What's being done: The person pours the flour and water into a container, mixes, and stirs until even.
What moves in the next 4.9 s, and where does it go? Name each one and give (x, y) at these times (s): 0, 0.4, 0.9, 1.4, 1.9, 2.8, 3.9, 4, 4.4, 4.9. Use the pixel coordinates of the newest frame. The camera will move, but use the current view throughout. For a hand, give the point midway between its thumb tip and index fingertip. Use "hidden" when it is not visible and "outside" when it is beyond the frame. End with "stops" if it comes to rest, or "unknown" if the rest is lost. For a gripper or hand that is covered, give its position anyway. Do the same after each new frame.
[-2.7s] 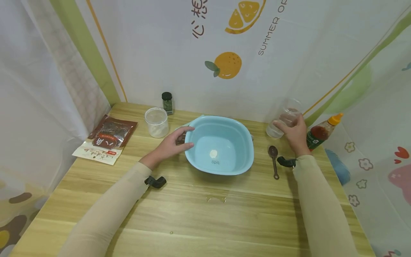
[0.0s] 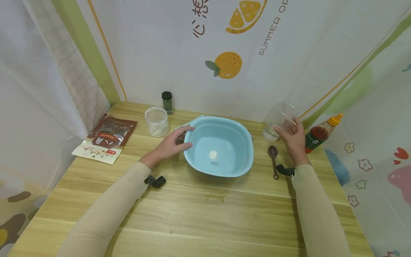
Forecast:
dark brown spoon: (274, 161) (274, 161) (274, 161) (274, 161) (274, 161) (273, 160) (269, 157) (269, 157) (270, 154) (272, 139)
right hand: (286, 122) (289, 126) (287, 135) (280, 149) (276, 163) (275, 170) (278, 162) (279, 160) (280, 154) (280, 136)

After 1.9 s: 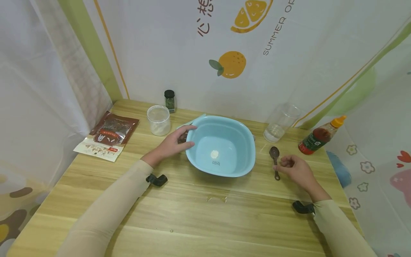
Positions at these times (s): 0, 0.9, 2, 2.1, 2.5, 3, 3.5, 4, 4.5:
dark brown spoon: (275, 161) (275, 161) (271, 157) (271, 157) (272, 154) (275, 140) (261, 131) (241, 137) (234, 144)
right hand: (278, 164) (276, 171) (279, 162) (281, 161) (282, 155) (282, 137) (269, 126) (244, 132) (235, 141)

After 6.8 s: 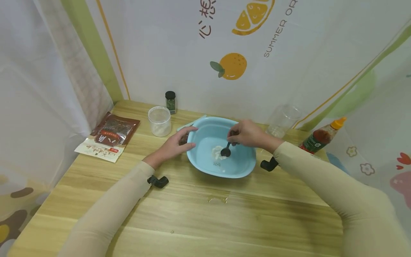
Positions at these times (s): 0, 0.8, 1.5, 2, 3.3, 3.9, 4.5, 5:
dark brown spoon: (228, 146) (226, 136) (219, 149) (230, 140) (223, 144) (231, 139) (221, 137) (221, 146)
right hand: (228, 141) (227, 131) (220, 143) (230, 134) (224, 138) (230, 133) (221, 132) (221, 139)

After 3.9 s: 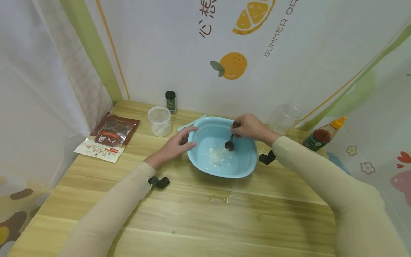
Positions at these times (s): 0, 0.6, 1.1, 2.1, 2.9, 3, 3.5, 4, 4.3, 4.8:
dark brown spoon: (232, 138) (221, 137) (221, 146) (218, 148) (219, 142) (221, 145) (223, 137) (229, 139) (220, 136) (228, 145)
right hand: (231, 133) (222, 132) (221, 139) (219, 141) (222, 136) (222, 139) (225, 132) (230, 132) (222, 131) (227, 136)

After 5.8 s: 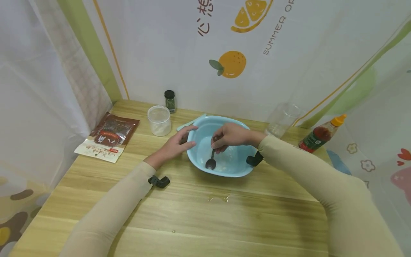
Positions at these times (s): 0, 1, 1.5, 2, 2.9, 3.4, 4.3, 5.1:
dark brown spoon: (213, 155) (217, 153) (216, 133) (209, 139) (210, 136) (209, 138) (218, 142) (221, 150)
right hand: (213, 148) (216, 145) (217, 128) (211, 135) (212, 131) (211, 134) (220, 136) (223, 143)

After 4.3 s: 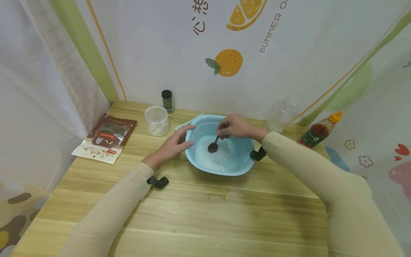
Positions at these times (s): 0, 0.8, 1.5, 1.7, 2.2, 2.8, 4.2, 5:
dark brown spoon: (216, 141) (220, 149) (217, 145) (224, 146) (217, 141) (211, 141) (216, 135) (223, 142)

